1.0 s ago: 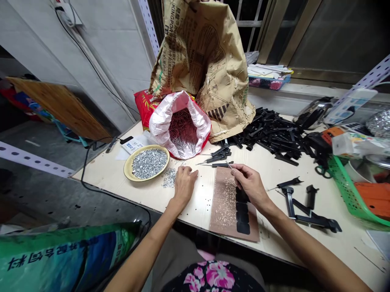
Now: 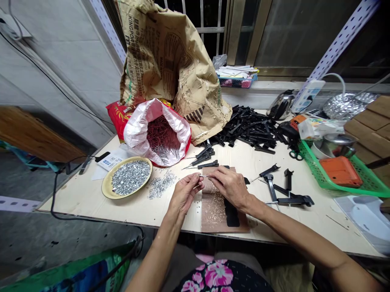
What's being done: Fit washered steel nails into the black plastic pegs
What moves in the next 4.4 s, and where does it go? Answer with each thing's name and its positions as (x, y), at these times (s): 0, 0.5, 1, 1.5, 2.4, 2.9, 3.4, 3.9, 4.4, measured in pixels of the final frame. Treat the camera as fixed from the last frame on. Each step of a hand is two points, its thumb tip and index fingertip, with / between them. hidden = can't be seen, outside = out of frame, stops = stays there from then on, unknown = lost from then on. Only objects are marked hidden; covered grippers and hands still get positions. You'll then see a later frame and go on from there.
black plastic peg with nail: (229, 179) (230, 180) (232, 181) (234, 182) (235, 182) (241, 177) (246, 190) (244, 182) (246, 183)
left hand: (200, 176)/(200, 176) (203, 176)/(203, 175) (206, 176)/(206, 175) (210, 177)/(210, 178) (213, 178)/(211, 182) (214, 178)/(214, 178) (217, 189)/(215, 177) stops
right hand: (212, 178)/(208, 176) (214, 179)/(212, 180) (216, 179)/(214, 179) (218, 180)/(217, 181) (218, 181)/(219, 180) (227, 177)/(224, 177) (236, 187)/(235, 189) (236, 182)/(236, 186) (237, 183)/(237, 188)

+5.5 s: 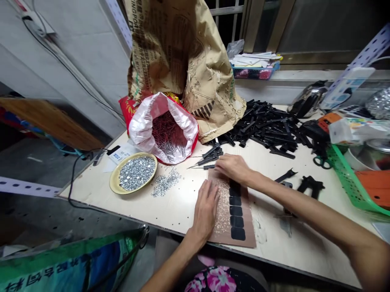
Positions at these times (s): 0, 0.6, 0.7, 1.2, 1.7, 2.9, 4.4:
black plastic peg with nail: (212, 166) (204, 160) (205, 160) (220, 173) (231, 174) (258, 177) (266, 204)
left hand: (215, 195)/(217, 185) (183, 179)/(185, 180) (184, 179)/(186, 180) (193, 175)/(193, 173) (203, 173)/(203, 171) (223, 185)/(221, 173) (221, 190)/(221, 177)
right hand: (217, 167)/(220, 168) (202, 163)/(200, 163) (202, 163)/(197, 162) (204, 176)/(201, 174) (214, 175)/(212, 174) (247, 174)/(247, 175) (261, 203)/(263, 206)

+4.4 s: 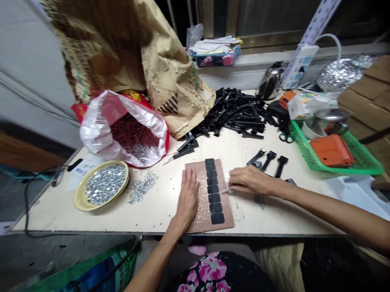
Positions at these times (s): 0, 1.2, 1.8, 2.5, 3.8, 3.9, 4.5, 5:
black plastic peg with nail: hidden (169, 151) (193, 167) (207, 168) (225, 167) (230, 164) (228, 189) (228, 184)
left hand: (197, 184)/(196, 171) (153, 179)/(156, 180) (163, 171)/(162, 170) (178, 169)/(177, 165) (197, 171)/(194, 164) (196, 175)/(192, 164) (198, 182)/(195, 169) (198, 182)/(195, 170)
right hand: (232, 188)/(235, 190) (165, 155)/(160, 154) (177, 172)/(171, 171) (187, 169)/(186, 168) (209, 166)/(209, 167) (215, 162)/(216, 163) (217, 172)/(219, 177) (217, 190)/(219, 191)

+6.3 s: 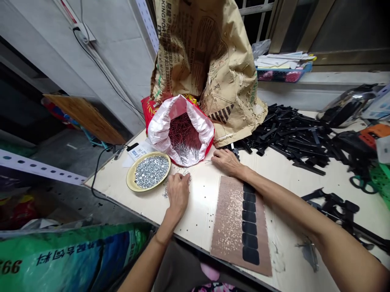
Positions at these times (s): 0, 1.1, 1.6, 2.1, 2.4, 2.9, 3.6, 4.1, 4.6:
black plastic peg with nail: (222, 157) (246, 184) (251, 185) (256, 187) (258, 187) (262, 188) (263, 194) (263, 195) (276, 189)
left hand: (189, 178)/(190, 177) (219, 177)/(214, 176) (224, 178)/(220, 175) (234, 180)/(229, 175) (235, 179)/(230, 175) (237, 181)/(232, 179) (241, 188)/(235, 188) (243, 188)/(236, 187) (237, 188)/(234, 177)
right hand: (216, 160)/(214, 160) (231, 182)/(226, 179) (235, 183)/(230, 180) (240, 184)/(236, 180) (244, 184)/(238, 180) (246, 184)/(243, 184) (245, 190)/(242, 188) (247, 191)/(242, 188) (265, 185)/(261, 185)

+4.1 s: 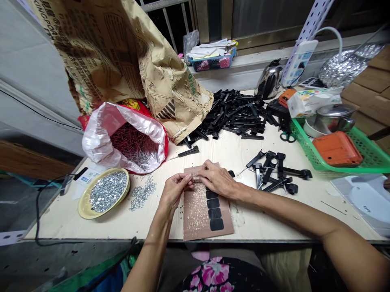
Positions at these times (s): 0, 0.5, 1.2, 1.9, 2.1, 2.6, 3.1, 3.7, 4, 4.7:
black plastic peg with nail: (216, 175) (228, 166) (227, 175) (227, 184) (252, 171) (227, 163) (228, 189) (241, 187) hidden hidden
left hand: (194, 177)/(192, 178) (191, 178)/(190, 169) (198, 187)/(196, 174) (198, 187)/(196, 174) (196, 188)/(194, 175) (196, 187)/(194, 175) (197, 187)/(195, 175) (197, 188)/(195, 175) (197, 189)/(197, 176) (153, 186)/(156, 187)
right hand: (200, 178)/(198, 176) (216, 167)/(215, 167) unknown

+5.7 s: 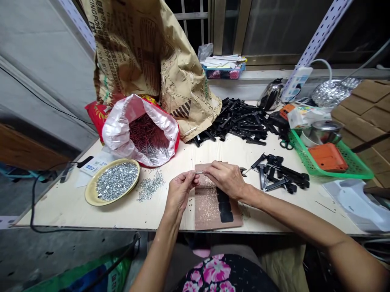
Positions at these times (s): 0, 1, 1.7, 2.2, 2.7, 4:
black plastic peg with nail: (224, 172) (239, 165) (238, 168) (237, 186) (280, 158) hidden
left hand: (196, 173)/(196, 173) (207, 179)/(206, 171) (210, 184)/(208, 172) (211, 184)/(208, 172) (216, 183)/(211, 170) (263, 157)/(259, 161)
right hand: (207, 173)/(206, 173) (227, 164)/(226, 164) (229, 180)/(230, 183) (228, 187)/(230, 190) (279, 161)/(277, 157) (268, 154)/(270, 160)

